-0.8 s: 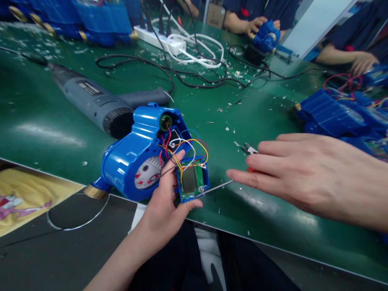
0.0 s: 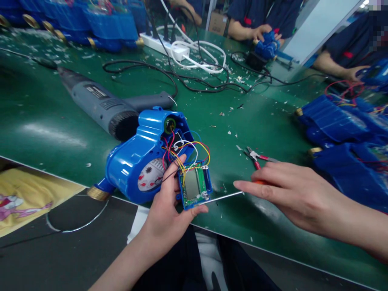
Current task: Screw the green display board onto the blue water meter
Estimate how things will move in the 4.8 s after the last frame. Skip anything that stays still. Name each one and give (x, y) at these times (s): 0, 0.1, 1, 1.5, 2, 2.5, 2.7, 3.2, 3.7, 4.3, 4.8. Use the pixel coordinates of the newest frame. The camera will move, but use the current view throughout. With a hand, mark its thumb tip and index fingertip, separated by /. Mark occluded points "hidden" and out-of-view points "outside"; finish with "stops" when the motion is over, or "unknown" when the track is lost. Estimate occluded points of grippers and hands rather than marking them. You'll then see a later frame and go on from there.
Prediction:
green display board in blue tray: (195, 184) (195, 184) (198, 189) (197, 186) (198, 196) (197, 200) stops
orange-handled screwdriver: (244, 191) (246, 189) (233, 191) (237, 200) (237, 206) (230, 208) (231, 212) (227, 207) (234, 213) (229, 203) (226, 209)
left hand: (211, 203)/(182, 156) (211, 204)/(183, 156) (207, 211)/(186, 159) (209, 207)/(188, 157) (216, 225)/(195, 173) (214, 228)/(200, 178) (212, 224)/(199, 176) (213, 226)/(200, 178) (213, 222)/(198, 176) (212, 226)/(198, 175) (215, 230)/(202, 178)
right hand: (266, 188)/(238, 185) (270, 188)/(240, 184) (257, 187)/(230, 183) (271, 203)/(237, 196) (274, 199)/(231, 199) (274, 201)/(225, 200) (277, 211)/(228, 206) (256, 196)/(222, 196) (273, 212)/(227, 206) (262, 196)/(225, 199) (263, 200)/(225, 203)

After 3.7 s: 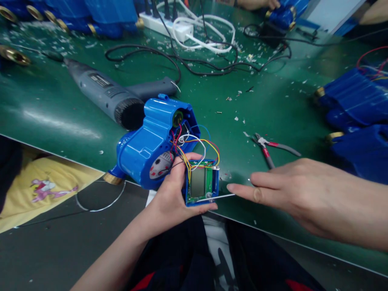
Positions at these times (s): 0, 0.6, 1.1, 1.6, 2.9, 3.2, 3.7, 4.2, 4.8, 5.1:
green display board in blue tray: (201, 182) (201, 183) (200, 184) (201, 183) (209, 153) (208, 154) (211, 155) (210, 159) stops
orange-handled screwdriver: (236, 195) (232, 186) (230, 191) (236, 203) (246, 84) stops
left hand: (217, 205)/(202, 161) (216, 208)/(202, 160) (219, 211)/(206, 163) (218, 207)/(201, 161) (207, 167)/(197, 134) (212, 167)/(192, 132) (202, 164)/(194, 136) (209, 165)/(200, 138) stops
right hand: (279, 197)/(231, 190) (269, 181)/(229, 183) (269, 184)/(229, 187) (282, 211)/(233, 199) unknown

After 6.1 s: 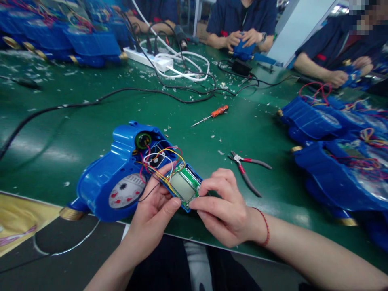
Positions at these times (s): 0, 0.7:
right hand: (206, 208)/(194, 208) (197, 204)/(199, 207)

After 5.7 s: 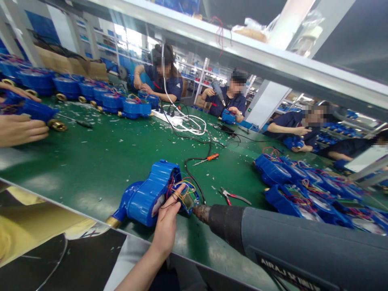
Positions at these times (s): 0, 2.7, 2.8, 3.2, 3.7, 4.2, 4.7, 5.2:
green display board in blue tray: (189, 198) (190, 205) (191, 206) (193, 205) (192, 207) (190, 212) (188, 217) (188, 217)
orange-handled screwdriver: (207, 159) (207, 159) (207, 159) (207, 159) (207, 159) (211, 154) (207, 188) (201, 194)
gray heat gun: hidden hidden (198, 128) (120, 156) stops
blue water meter: (152, 194) (155, 198) (156, 199) (153, 199) (148, 201) (149, 198) (149, 195) (151, 194)
left hand: (180, 200)/(183, 186) (185, 217)/(183, 193) (185, 220)/(184, 193) (178, 198)/(183, 189) (190, 226)/(183, 194) (194, 226)/(179, 195) (195, 232)/(181, 196) (189, 233)/(182, 195)

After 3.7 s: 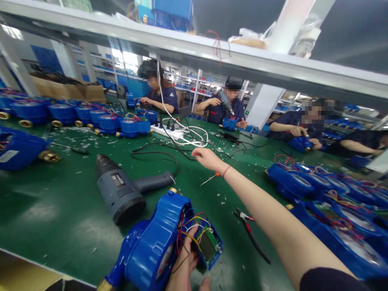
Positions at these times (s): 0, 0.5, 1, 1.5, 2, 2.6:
green display board in blue tray: (208, 246) (206, 253) (206, 263) (206, 266) (207, 266) (211, 264)
orange-handled screwdriver: (213, 177) (221, 174) (227, 228) (221, 236) stops
blue water meter: (155, 244) (155, 242) (156, 240) (157, 239) (157, 239) (163, 237)
left hand: (210, 278)/(195, 226) (214, 276)/(191, 229) (217, 287)/(193, 233) outside/(195, 233) outside/(196, 234) outside/(198, 233)
right hand: (190, 164)/(189, 159) (222, 178)/(223, 177) (222, 252)/(214, 241) (217, 272)/(208, 251) (219, 268)/(210, 250) (220, 266)/(211, 247)

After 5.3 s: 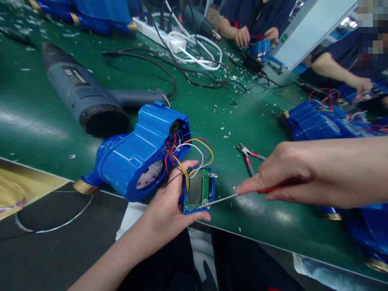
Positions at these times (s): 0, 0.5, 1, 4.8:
orange-handled screwdriver: hidden (242, 197) (242, 198) (234, 205)
left hand: (211, 214)/(195, 164) (210, 214)/(196, 167) (210, 212)/(198, 165) (209, 222)/(196, 168)

